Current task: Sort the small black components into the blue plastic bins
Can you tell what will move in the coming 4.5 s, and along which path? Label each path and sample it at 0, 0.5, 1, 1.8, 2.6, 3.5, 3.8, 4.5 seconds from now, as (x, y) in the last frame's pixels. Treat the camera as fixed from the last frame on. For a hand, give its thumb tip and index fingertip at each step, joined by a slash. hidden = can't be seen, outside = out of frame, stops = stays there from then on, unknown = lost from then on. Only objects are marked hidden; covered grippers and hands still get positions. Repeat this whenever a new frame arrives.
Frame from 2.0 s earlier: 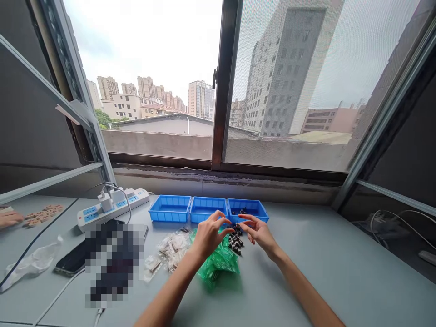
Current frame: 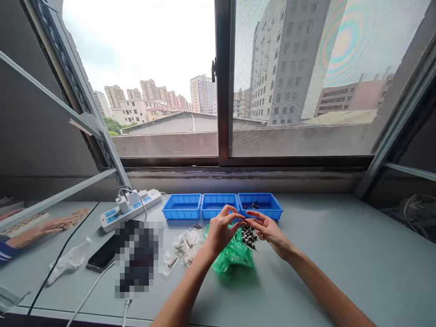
small black component: (245, 220) (245, 217) (264, 201) (261, 205) hidden hidden hidden hidden
small black component: hidden hidden hidden hidden hidden hidden (258, 222) (245, 222)
left hand: (244, 221)/(243, 219) (240, 218)/(238, 221) (243, 220)/(238, 223) (250, 233)/(239, 234) (243, 236)/(241, 230) (249, 231)/(244, 232) (245, 225)/(242, 228) (242, 228)/(243, 223)
right hand: (246, 219)/(243, 213) (247, 214)/(241, 216) (263, 200)/(262, 204) (261, 209)/(260, 207) (249, 224)/(243, 222) (254, 225)/(252, 226) (260, 224)/(255, 223) (247, 223)/(243, 216)

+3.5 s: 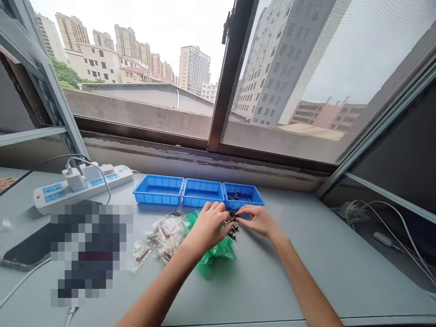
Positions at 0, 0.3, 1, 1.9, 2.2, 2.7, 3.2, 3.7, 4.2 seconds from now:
small black component: hidden (240, 214) (230, 214) (224, 210) (227, 212) (225, 213) (232, 209) (227, 213) (235, 207)
left hand: (233, 224)/(228, 225) (230, 218)/(226, 220) (227, 220)/(227, 215) (217, 212)/(221, 216) (222, 224)/(218, 221) (224, 218)/(217, 216) (219, 214)/(221, 216) (224, 218)/(222, 219) (227, 216)/(221, 219)
right hand: (237, 218)/(234, 217) (242, 217)/(237, 215) (233, 216)/(228, 207) (227, 212)/(226, 203) (228, 212)/(228, 204) (227, 214)/(226, 205) (236, 207)/(234, 200) (231, 211)/(230, 202) (240, 206)/(236, 199)

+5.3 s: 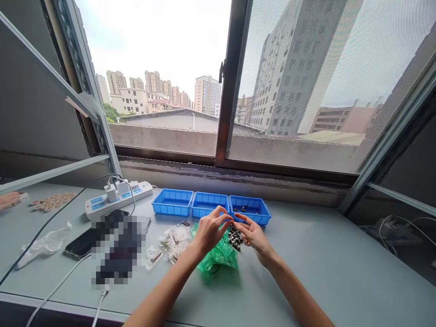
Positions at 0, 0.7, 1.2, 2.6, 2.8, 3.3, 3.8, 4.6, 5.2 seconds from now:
small black component: (232, 222) (232, 219) (234, 218) (243, 214) (238, 218) (232, 222) (232, 224) (233, 220) (238, 219)
left hand: (231, 220)/(230, 219) (232, 219)/(229, 218) (229, 222)/(226, 222) (224, 216)/(222, 219) (226, 220)/(224, 221) (230, 228)/(228, 229) (230, 228)/(228, 231) (232, 220)/(230, 221) (227, 223)/(224, 225)
right hand: (233, 221)/(232, 215) (233, 221)/(230, 216) (236, 216)/(230, 218) (241, 215)/(240, 215) (238, 218)/(236, 217) (232, 221)/(232, 221) (233, 222)/(233, 221) (233, 221)/(229, 218) (238, 218)/(238, 221)

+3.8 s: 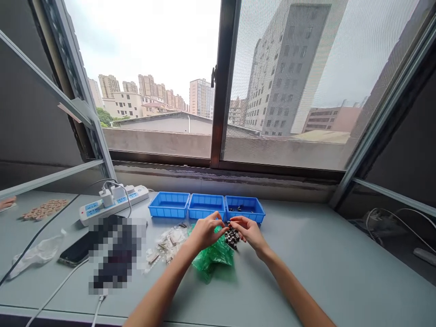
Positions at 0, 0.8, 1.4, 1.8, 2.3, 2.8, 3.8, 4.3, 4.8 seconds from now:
small black component: (228, 223) (228, 219) (234, 219) (252, 207) (248, 208) hidden hidden hidden hidden
left hand: (226, 228)/(224, 230) (227, 220)/(226, 220) (223, 222)/(220, 225) (224, 223)/(224, 225) (223, 222)/(222, 225) (226, 226)/(219, 230) (224, 228)/(221, 233) (224, 230)/(219, 237) (228, 231)/(228, 231)
right hand: (229, 221)/(229, 221) (228, 220)/(225, 218) (233, 217)/(234, 221) (251, 207)/(251, 210) (247, 208)/(247, 207) (235, 226)/(233, 224) (234, 228)/(231, 228) (239, 230)/(235, 230) (240, 228)/(235, 230)

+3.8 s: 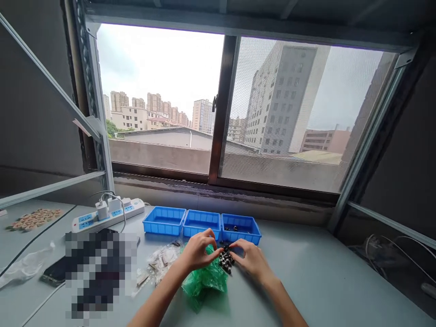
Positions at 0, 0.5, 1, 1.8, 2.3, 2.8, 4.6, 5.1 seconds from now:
small black component: hidden hidden hidden (238, 246) (232, 242) (230, 241) (237, 231) hidden
left hand: (221, 249)/(217, 254) (221, 251)/(215, 259) (225, 253)/(224, 253) (227, 257)/(224, 255) (233, 251)/(231, 244) (230, 244)/(228, 242) (228, 246)/(224, 245) (232, 254)/(231, 237)
right hand: (232, 250)/(228, 249) (236, 253)/(233, 252) (237, 250)/(232, 252) (240, 249)/(236, 247) (230, 242)/(230, 245) (230, 243)/(226, 241) (238, 235)/(236, 233) (177, 224)/(174, 215)

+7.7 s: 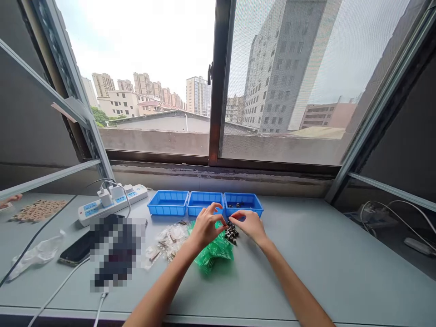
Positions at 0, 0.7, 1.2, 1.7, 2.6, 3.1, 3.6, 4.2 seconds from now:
small black component: (229, 218) (229, 211) (227, 212) (227, 211) (248, 198) hidden hidden hidden
left hand: (226, 227)/(224, 228) (225, 217)/(224, 215) (225, 214)/(225, 211) (226, 215)/(225, 211) (225, 215)/(219, 218) (220, 213)/(221, 216) (224, 215)/(218, 221) (234, 234)/(229, 232)
right hand: (231, 217)/(230, 220) (228, 212)/(229, 208) (227, 211)/(225, 211) (227, 211)/(225, 208) (250, 197)/(248, 198) (236, 217)/(241, 222) (238, 226)/(242, 230) (243, 239)/(241, 237)

